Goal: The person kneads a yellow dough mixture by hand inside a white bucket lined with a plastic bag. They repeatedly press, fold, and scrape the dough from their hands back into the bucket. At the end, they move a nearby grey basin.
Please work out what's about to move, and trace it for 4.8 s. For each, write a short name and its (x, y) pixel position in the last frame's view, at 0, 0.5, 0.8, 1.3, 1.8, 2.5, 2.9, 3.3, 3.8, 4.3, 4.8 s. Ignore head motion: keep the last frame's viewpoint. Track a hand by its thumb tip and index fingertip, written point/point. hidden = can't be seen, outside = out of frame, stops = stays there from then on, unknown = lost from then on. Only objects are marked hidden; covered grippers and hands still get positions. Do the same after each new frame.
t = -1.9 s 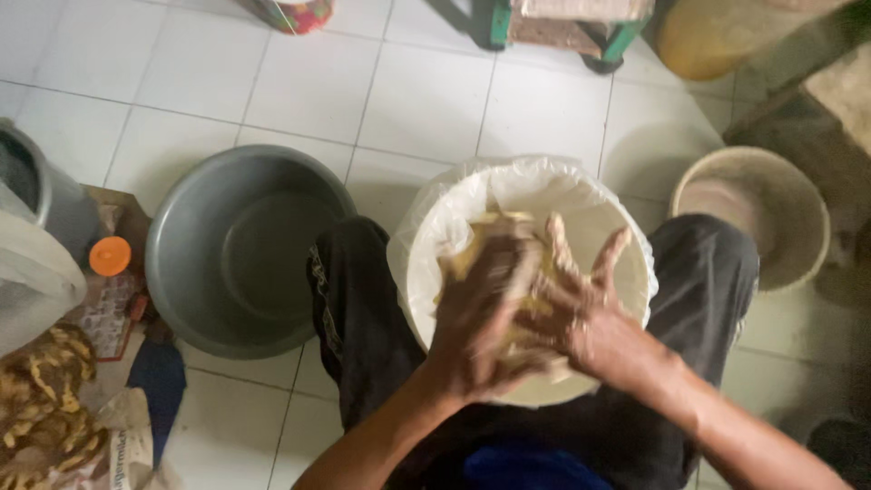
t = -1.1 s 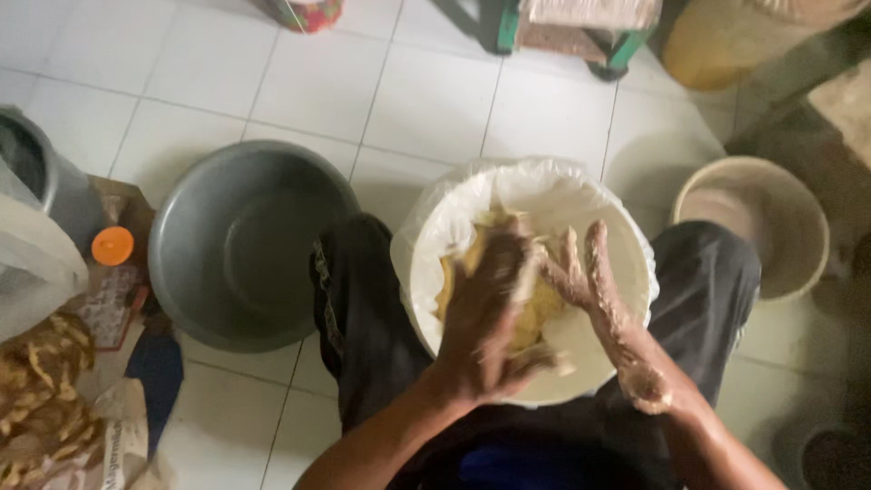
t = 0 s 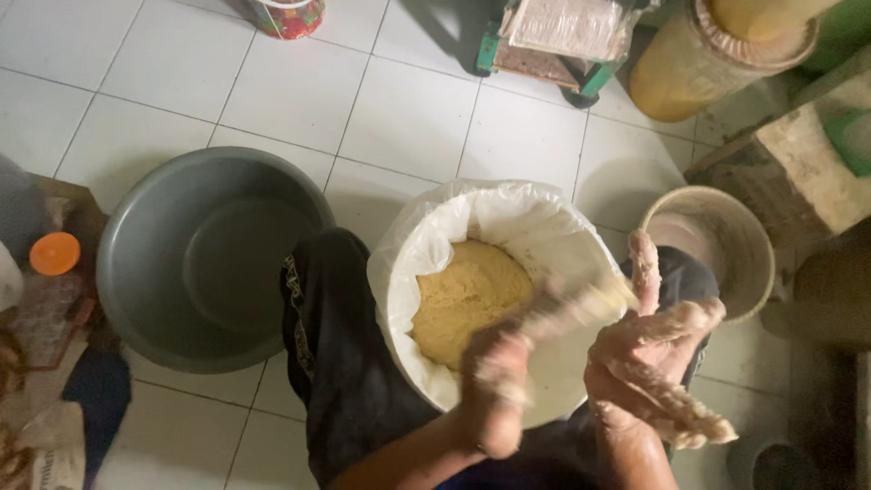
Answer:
small lump of yellow dough: (612, 294) (634, 320) (613, 346) (624, 345) (665, 361) (590, 277) (542, 288) (614, 291) (619, 303) (626, 316) (633, 329)
left hand: (612, 439)/(620, 308) (601, 454)/(638, 339) outside/(633, 394) (604, 465)/(636, 366) outside/(624, 369) (609, 404)/(594, 300) (597, 399)/(600, 316) (632, 399)/(620, 316) (618, 396)/(597, 300) (591, 382)/(587, 298) (603, 469)/(637, 372)
right hand: (720, 302)/(626, 233) (735, 298)/(646, 226) (739, 299)/(650, 230) (741, 299)/(646, 233) (745, 294)/(637, 224) (819, 361)/(715, 236) (813, 359)/(729, 227) (800, 381)/(737, 244) (724, 454)/(709, 261) (711, 278)/(630, 211) (748, 289)/(645, 222)

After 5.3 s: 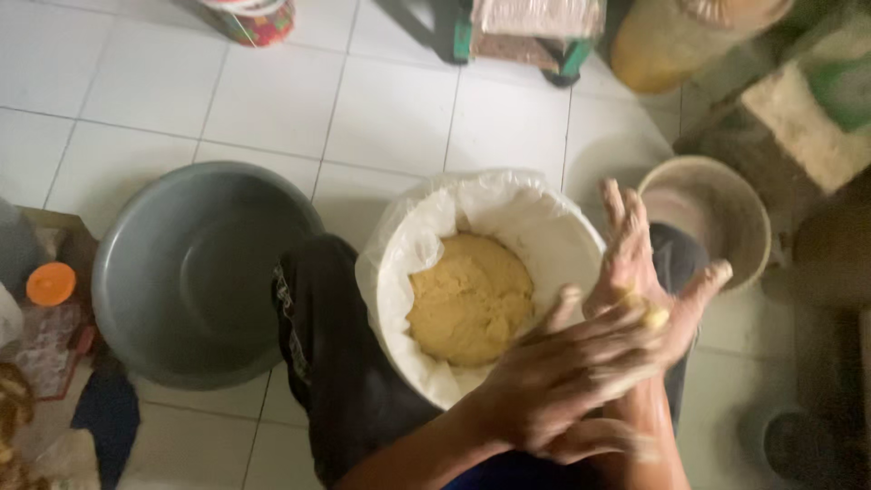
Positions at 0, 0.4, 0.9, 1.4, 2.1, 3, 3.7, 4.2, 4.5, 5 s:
small lump of yellow dough: (645, 312) (590, 270) (537, 275) (543, 218) (579, 235) (579, 246) (581, 223) (544, 246) (559, 257) (544, 199)
left hand: (644, 466)/(663, 353) (627, 427)/(623, 300) (498, 411)/(559, 296) (563, 333)/(556, 258) (561, 335)/(574, 255) (595, 358)/(595, 263) (570, 331)/(571, 256) (545, 379)/(548, 293) (554, 386)/(546, 290) (548, 322)/(537, 244)
right hand: (732, 260)/(622, 194) (751, 269)/(644, 197) (780, 307)/(668, 204) (778, 335)/(661, 200) (746, 299)/(628, 199) (732, 320)/(591, 218) (721, 287)/(564, 211) (499, 295)/(501, 224) (507, 272)/(482, 216) (515, 314)/(490, 271)

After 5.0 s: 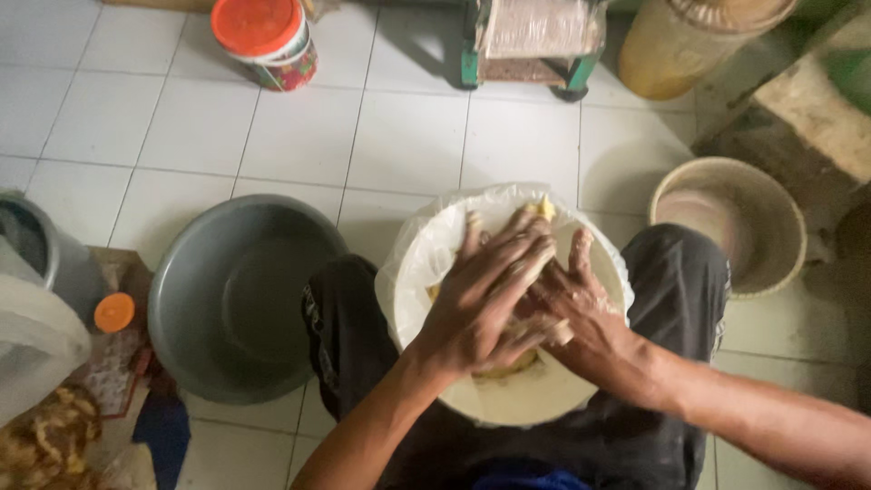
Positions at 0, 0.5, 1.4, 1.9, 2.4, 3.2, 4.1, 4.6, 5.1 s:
small lump of yellow dough: (544, 210) (514, 210) hidden hidden (565, 263) (532, 297) (546, 272) (622, 318) (682, 320)
left hand: (555, 327)/(542, 253) (527, 339)/(525, 247) (533, 431)/(539, 315) (564, 377)/(542, 271) (569, 391)/(568, 290) (537, 390)/(544, 291) (526, 324)/(539, 277) (625, 440)/(650, 368) (669, 443)/(685, 355)
right hand: (532, 323)/(506, 283) (525, 335)/(484, 289) (646, 455)/(628, 238) (613, 436)/(613, 228) (784, 325)/(629, 213) (782, 253)/(651, 178) (801, 280)/(683, 178) (710, 267)/(633, 211) (763, 281)/(653, 203)

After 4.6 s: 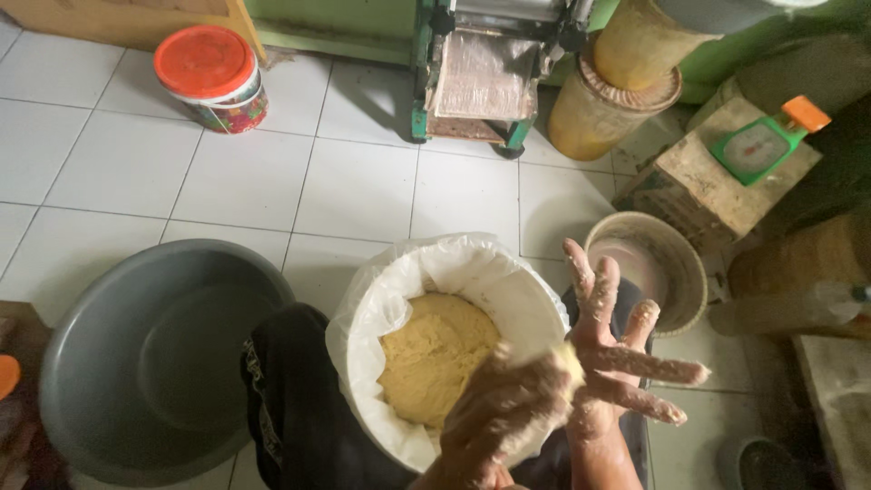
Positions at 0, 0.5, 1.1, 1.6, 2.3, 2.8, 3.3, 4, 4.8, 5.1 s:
small lump of yellow dough: (568, 362) (619, 362) (527, 320) (388, 326) (485, 262) (540, 323) (531, 307) (498, 315) (459, 325) (481, 312)
left hand: (579, 484)/(595, 408) (617, 482)/(624, 395) (509, 422)/(519, 341) (304, 457)/(345, 337) (493, 409)/(493, 305) (526, 458)/(540, 351) (537, 414)/(535, 333) (480, 423)/(490, 345) (480, 423)/(469, 351) (497, 427)/(492, 341)
right hand: (636, 311)/(569, 261) (678, 323)/(586, 255) (699, 374)/(569, 270) (461, 424)/(444, 337) (461, 376)/(441, 332) (460, 382)/(429, 321) (447, 379)/(406, 313) (472, 316)/(412, 269) (459, 306)/(555, 199) (488, 278)/(556, 204)

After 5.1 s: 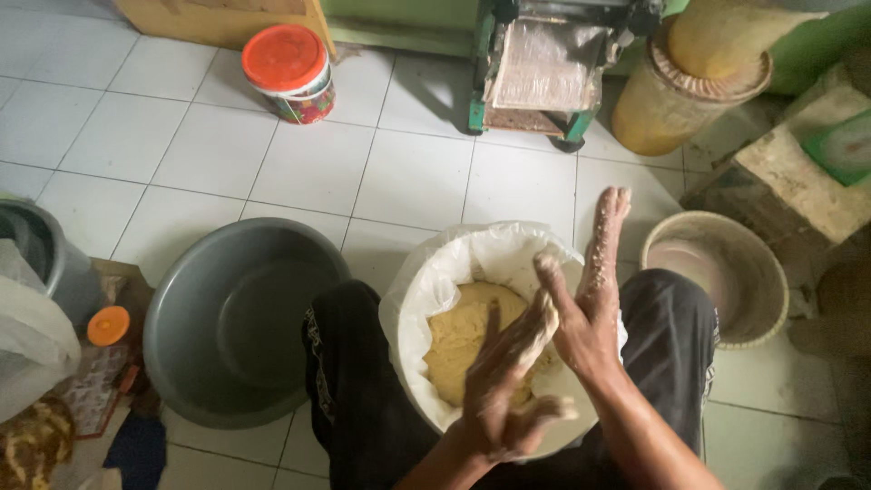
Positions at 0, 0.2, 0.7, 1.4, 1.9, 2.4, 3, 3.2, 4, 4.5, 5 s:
small lump of yellow dough: (530, 291) (551, 279) hidden hidden hidden (494, 301) (494, 309) (498, 304) (475, 293) hidden hidden
left hand: (539, 400)/(539, 320) (532, 385)/(537, 308) (517, 353)/(504, 280) (433, 308)/(500, 273) (397, 315)/(475, 268) (354, 329)/(443, 268) (340, 338)/(413, 273) (334, 344)/(401, 275) (352, 329)/(435, 271) (389, 374)/(410, 288) (500, 348)/(505, 276)
right hand: (538, 264)/(614, 192) (556, 267)/(611, 203) (573, 300)/(521, 285) (574, 306)/(522, 287) (612, 315)/(559, 291) (558, 398)/(512, 346) (523, 407)/(509, 337) (531, 405)/(510, 332) (531, 380)/(495, 335) (473, 398)/(455, 331) (606, 382)/(543, 316)

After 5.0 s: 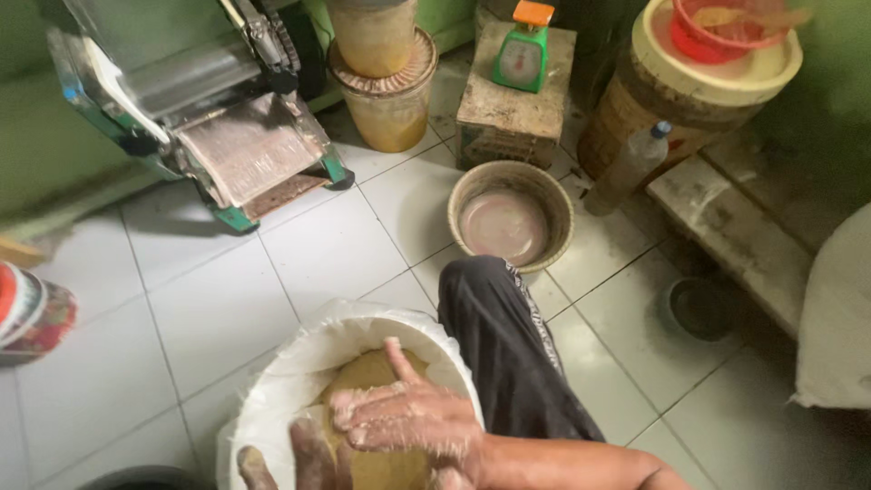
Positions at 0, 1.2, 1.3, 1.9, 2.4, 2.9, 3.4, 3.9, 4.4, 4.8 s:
small lump of yellow dough: hidden hidden (279, 476) (301, 473) outside (306, 419) outside (290, 458) (321, 424) hidden
left hand: outside/(320, 387) outside/(294, 449) outside/(283, 432) outside/(256, 459) outside/(271, 451) outside/(231, 469) outside outside outside outside
right hand: (431, 464)/(350, 432) (377, 473)/(334, 453) outside outside outside outside/(357, 489) outside (473, 452)/(370, 412) outside/(352, 451) (488, 435)/(397, 414)

